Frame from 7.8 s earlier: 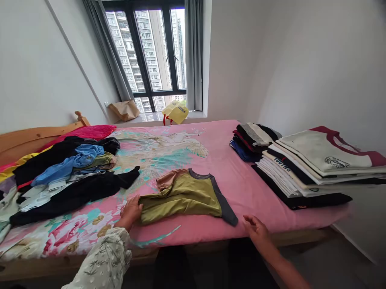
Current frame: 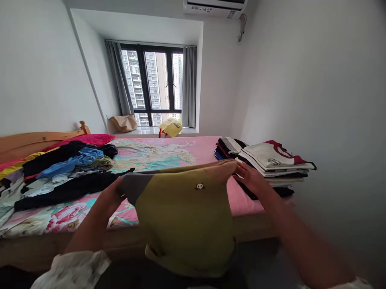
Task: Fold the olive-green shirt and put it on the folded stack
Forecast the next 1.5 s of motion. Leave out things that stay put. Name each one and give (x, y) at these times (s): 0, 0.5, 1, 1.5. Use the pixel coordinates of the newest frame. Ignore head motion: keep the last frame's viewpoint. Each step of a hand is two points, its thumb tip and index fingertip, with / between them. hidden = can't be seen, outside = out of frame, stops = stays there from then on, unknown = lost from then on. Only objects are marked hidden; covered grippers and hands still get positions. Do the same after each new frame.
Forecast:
olive-green shirt: (184, 213) (176, 216) (177, 217) (175, 228)
left hand: (125, 178)/(129, 180) (143, 257)/(149, 242) (146, 256)/(150, 255) (141, 278)/(137, 286)
right hand: (243, 165)/(238, 165) (222, 244)/(214, 232) (219, 235)/(215, 235) (224, 243)/(220, 239)

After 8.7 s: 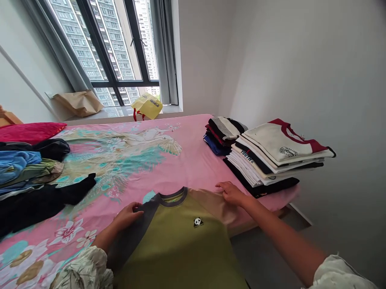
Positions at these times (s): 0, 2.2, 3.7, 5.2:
olive-green shirt: (178, 245) (127, 198) (183, 206) (186, 214)
right hand: (226, 195)/(218, 190) (194, 135)/(194, 136) (246, 225)/(246, 215) (247, 212)/(248, 213)

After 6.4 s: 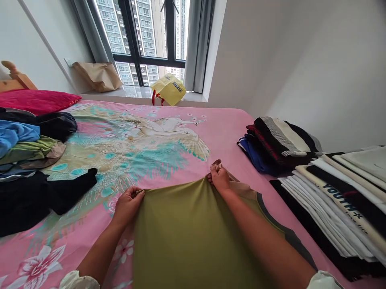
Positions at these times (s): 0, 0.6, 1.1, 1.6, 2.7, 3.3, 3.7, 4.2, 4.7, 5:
olive-green shirt: (193, 239) (210, 241) (212, 240) (212, 249) (216, 268) (221, 274) outside (227, 288) (209, 238) (209, 245)
left hand: (145, 191)/(142, 193) (147, 191)/(143, 191) (151, 214)/(150, 200) (159, 218)/(155, 202) outside outside outside outside outside (148, 288)/(151, 253)
right hand: (211, 165)/(211, 168) (256, 186)/(255, 178) (267, 193)/(268, 198) (263, 195)/(266, 194) (253, 278)/(244, 248) outside outside outside (314, 253)/(307, 246) (297, 249)/(301, 253)

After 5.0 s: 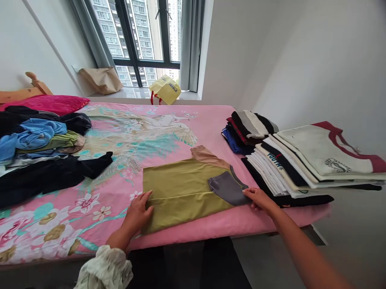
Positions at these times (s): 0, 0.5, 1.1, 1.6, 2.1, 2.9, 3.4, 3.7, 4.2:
left hand: (152, 207)/(153, 194) (157, 211)/(153, 216) (155, 224)/(151, 230) (153, 224)/(149, 226) (173, 225)/(175, 210) (153, 208)/(151, 197) (143, 175)/(141, 169) (145, 172)/(145, 171) (146, 187)/(146, 187)
right hand: (242, 191)/(246, 194) (245, 191)/(250, 194) (246, 196)/(250, 199) (250, 196)/(253, 199) (219, 210)/(214, 203) (215, 200)/(213, 194) (202, 157)/(204, 148) unknown

